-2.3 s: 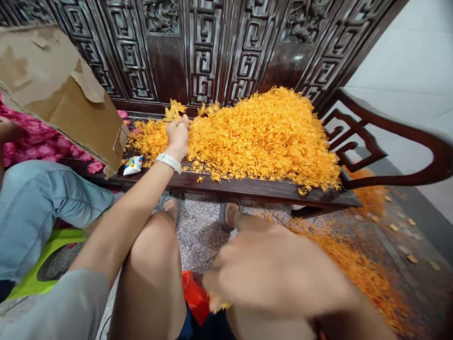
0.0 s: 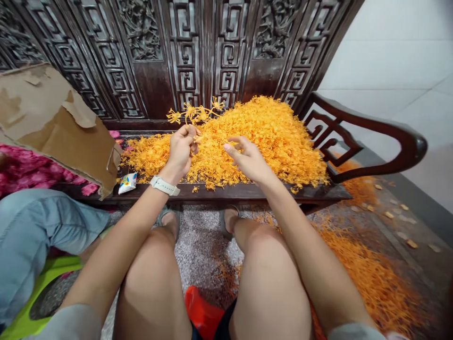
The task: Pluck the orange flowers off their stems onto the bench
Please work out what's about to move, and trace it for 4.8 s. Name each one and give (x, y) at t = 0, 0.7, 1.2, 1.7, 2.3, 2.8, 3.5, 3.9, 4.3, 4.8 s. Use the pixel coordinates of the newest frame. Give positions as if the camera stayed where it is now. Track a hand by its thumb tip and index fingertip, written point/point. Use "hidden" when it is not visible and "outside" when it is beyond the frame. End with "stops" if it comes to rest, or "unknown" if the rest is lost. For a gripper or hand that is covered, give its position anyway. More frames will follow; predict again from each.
orange flower sprig: (194, 117) (179, 133) (197, 140) (204, 145) (209, 149) (190, 140) (212, 176) (217, 166) (211, 164) (180, 140)
left hand: (199, 126)/(195, 134) (184, 136)/(180, 139) (203, 137)/(196, 152) (202, 135)/(194, 152) (207, 142)/(190, 157) (190, 136)/(183, 152) (212, 136)/(203, 157) (219, 147)/(215, 159) (206, 143)/(203, 150) (183, 129)/(183, 137)
right hand: (225, 142)/(227, 144) (242, 130)/(213, 148) (224, 138)/(229, 144) (231, 138)/(216, 153) (227, 145)/(231, 148) (210, 156)/(201, 168) (223, 138)/(218, 142) (223, 139)/(225, 149) (221, 141)/(235, 148) (252, 111)/(226, 125)

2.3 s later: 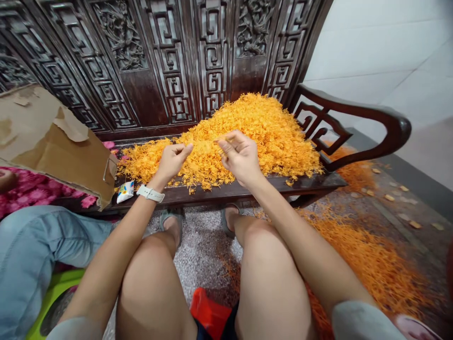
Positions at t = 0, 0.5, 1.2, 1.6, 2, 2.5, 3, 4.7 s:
orange flower sprig: (198, 151) (180, 143) (204, 177) (209, 167) (203, 165) (172, 145) (198, 160) (212, 160)
left hand: (196, 144)/(181, 160) (180, 140)/(175, 156) (200, 138)/(194, 159) (208, 148)/(206, 160) (197, 145)/(195, 152) (173, 134)/(174, 142) (192, 139)/(191, 147) (212, 145)/(211, 152)
right hand: (213, 145)/(218, 148) (193, 158)/(186, 170) (210, 139)/(207, 143) (211, 140)/(215, 150) (208, 142)/(223, 147) (230, 111)/(208, 126) (215, 139)/(212, 149) (252, 141)/(242, 149)

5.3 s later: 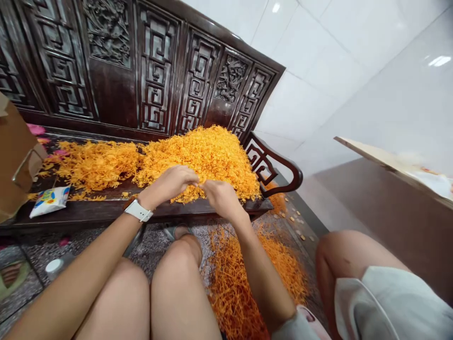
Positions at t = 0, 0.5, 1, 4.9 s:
orange flower sprig: (197, 187) (204, 187) (181, 171) (159, 119)
left hand: (182, 178)/(191, 185) (191, 183)/(199, 191) (185, 160)/(185, 166) (156, 116)/(159, 122)
right hand: (200, 192)/(204, 199) (208, 186)/(210, 187) unknown

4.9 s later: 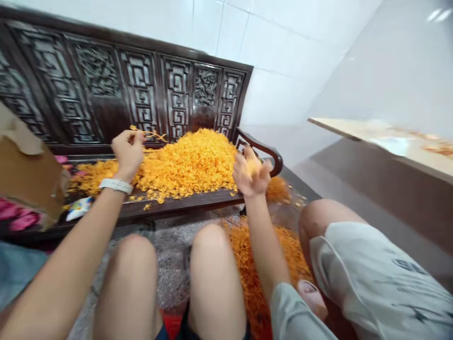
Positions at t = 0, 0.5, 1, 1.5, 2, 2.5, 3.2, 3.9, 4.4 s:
orange flower sprig: (147, 135) (180, 136) (167, 150) (174, 151) (166, 151) (146, 145) (152, 140) (169, 158) (182, 156)
left hand: (145, 133)/(148, 137) (175, 132)/(177, 137) (165, 139)/(166, 145) (172, 144)/(171, 145) (164, 143)/(161, 142) (144, 149)/(141, 148) (157, 147)/(156, 138) (171, 138)/(171, 151) (185, 154)/(184, 152)
right hand: (248, 152)/(245, 162) (193, 137)/(196, 142) (184, 148)/(186, 153) (172, 146)/(178, 158) (166, 161)/(178, 166) (180, 160)/(190, 171) (179, 156)/(180, 160) (187, 150)/(192, 147) unknown

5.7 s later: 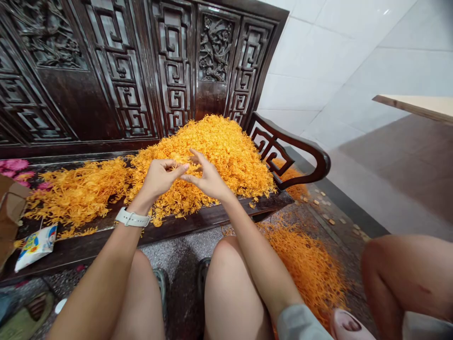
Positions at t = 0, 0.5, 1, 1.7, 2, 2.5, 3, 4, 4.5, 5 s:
orange flower sprig: (183, 164) (182, 162) (183, 171) (189, 166) (162, 177) (175, 156) (173, 157) (166, 160) (157, 148) (176, 162)
left hand: (191, 166)/(181, 176) (191, 165)/(171, 175) (190, 172)/(172, 181) (193, 167)/(187, 176) (166, 155)/(161, 162) (176, 148)/(175, 152) (177, 150)/(172, 152) (165, 159)/(171, 158) (154, 156)/(150, 154) (180, 162)/(178, 161)
right hand: (181, 177)/(185, 154) (186, 166)/(190, 158) (183, 171)/(183, 170) (191, 158)/(194, 160) (219, 142)/(218, 146) (194, 153)/(200, 145) (189, 149)/(191, 157) (194, 156)/(205, 142) (210, 196)/(206, 201) (220, 157)/(223, 145)

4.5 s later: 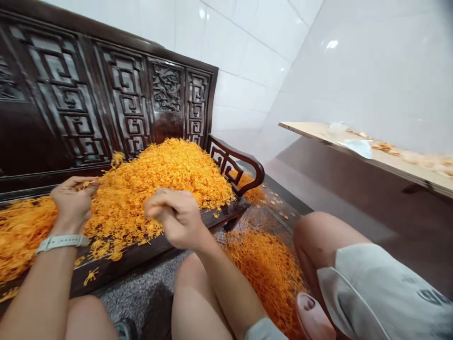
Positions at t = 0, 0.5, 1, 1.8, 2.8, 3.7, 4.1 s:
orange flower sprig: (108, 173) (128, 184) (102, 168) (103, 167) (139, 188) (138, 188) (144, 186)
left hand: (104, 181)/(99, 179) (132, 183)/(130, 182) (107, 171)/(99, 175) (99, 172)/(100, 165) (146, 172)/(147, 176) (133, 168)/(137, 177) (145, 172)/(147, 186)
right hand: (151, 209)/(146, 214) (168, 175)/(174, 163) (133, 215)/(136, 216) (123, 200)/(131, 181) (137, 188)/(149, 183) (151, 177)/(151, 180) (143, 186)/(148, 187)

